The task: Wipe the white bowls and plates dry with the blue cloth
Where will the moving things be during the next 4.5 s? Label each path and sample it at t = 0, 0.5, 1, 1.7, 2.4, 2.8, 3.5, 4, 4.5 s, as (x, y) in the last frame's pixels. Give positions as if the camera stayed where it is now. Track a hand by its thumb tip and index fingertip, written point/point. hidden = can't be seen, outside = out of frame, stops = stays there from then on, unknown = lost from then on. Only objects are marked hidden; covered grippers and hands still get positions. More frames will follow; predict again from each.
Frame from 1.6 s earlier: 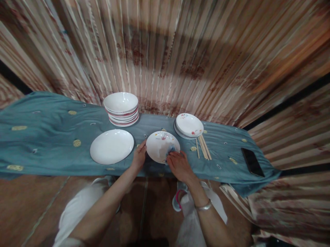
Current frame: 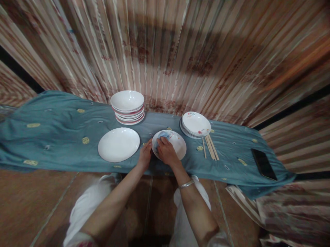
blue cloth: (163, 137) (171, 139) (174, 143) (175, 149) (165, 149) (161, 142) (166, 140) (169, 141) (172, 147)
right hand: (158, 146)/(156, 140) (167, 146)/(166, 139) (170, 149)/(170, 144) (176, 156)/(169, 151) (166, 156)/(157, 153) (162, 151)/(154, 149) (167, 146)/(161, 143) (171, 148)/(166, 144) (173, 152)/(165, 150)

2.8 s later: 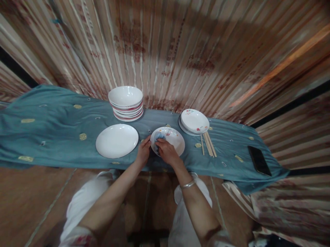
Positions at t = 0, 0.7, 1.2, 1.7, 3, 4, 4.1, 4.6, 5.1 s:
blue cloth: (159, 139) (165, 137) (168, 138) (170, 144) (155, 141) (160, 134) (163, 133) (171, 133) (175, 140)
right hand: (160, 148)/(153, 146) (165, 143)/(160, 140) (169, 145)/(165, 141) (172, 149)/(164, 147) (158, 149)/(149, 145) (159, 141)/(156, 133) (160, 140)/(159, 132) (166, 140)/(166, 134) (172, 144)/(172, 143)

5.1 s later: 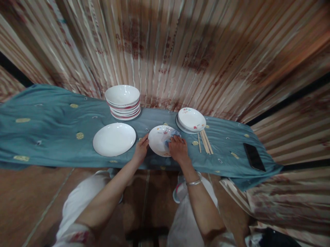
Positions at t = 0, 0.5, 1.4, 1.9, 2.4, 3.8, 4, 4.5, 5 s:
blue cloth: (173, 139) (172, 146) (156, 152) (151, 145) (152, 138) (162, 135) (165, 135) (169, 141) (170, 146)
right hand: (170, 142)/(169, 141) (171, 148)/(170, 149) (156, 153)/(154, 150) (150, 146)/(149, 145) (150, 142)/(149, 135) (159, 138)/(160, 131) (163, 139)/(163, 132) (169, 143)/(170, 142) (172, 150)/(168, 146)

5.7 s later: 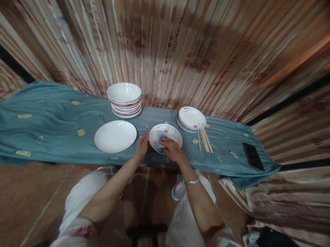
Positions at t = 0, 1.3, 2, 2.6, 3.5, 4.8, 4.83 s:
blue cloth: (162, 142) (163, 134) (167, 139) (169, 145) (180, 144) (193, 136) (192, 136)
left hand: (149, 135)/(153, 132) (149, 135)/(153, 132) (149, 135)/(154, 132) (149, 135)/(153, 132) (163, 150)/(165, 139) (156, 140)/(156, 139) (156, 139)/(156, 139)
right hand: (164, 149)/(157, 143) (161, 139)/(161, 134) (167, 142)/(167, 139) (169, 148)/(169, 145) (182, 142)/(180, 145) (198, 137)/(195, 135) (197, 136)/(193, 134)

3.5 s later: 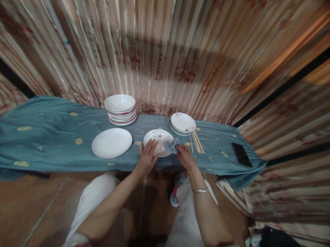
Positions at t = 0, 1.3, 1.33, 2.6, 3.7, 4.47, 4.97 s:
blue cloth: (172, 146) (183, 138) (183, 138) (155, 128) (167, 139) (165, 144) (158, 145)
left hand: (158, 154)/(159, 143) (150, 143)/(150, 143) (150, 142)/(150, 143) (147, 139)/(147, 140) (144, 141)/(148, 138) (144, 139)/(149, 136) (143, 139)/(148, 135)
right hand: (174, 144)/(173, 147) (188, 139)/(185, 137) (186, 138)/(183, 136) (153, 129)/(152, 127) (166, 144)/(168, 136) (160, 159)/(158, 147) (157, 160)/(151, 150)

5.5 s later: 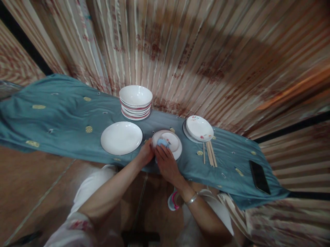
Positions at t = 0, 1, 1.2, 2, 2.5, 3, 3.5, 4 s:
blue cloth: (162, 143) (155, 134) (155, 131) (159, 133) (167, 137) (173, 139) (178, 143) (177, 150)
right hand: (158, 160)/(153, 149) (151, 145)/(148, 142) (150, 141)/(149, 140) (160, 131)/(158, 133) (169, 131)/(167, 131) (176, 136)/(174, 132) (179, 143)/(179, 138) (172, 151)/(179, 145)

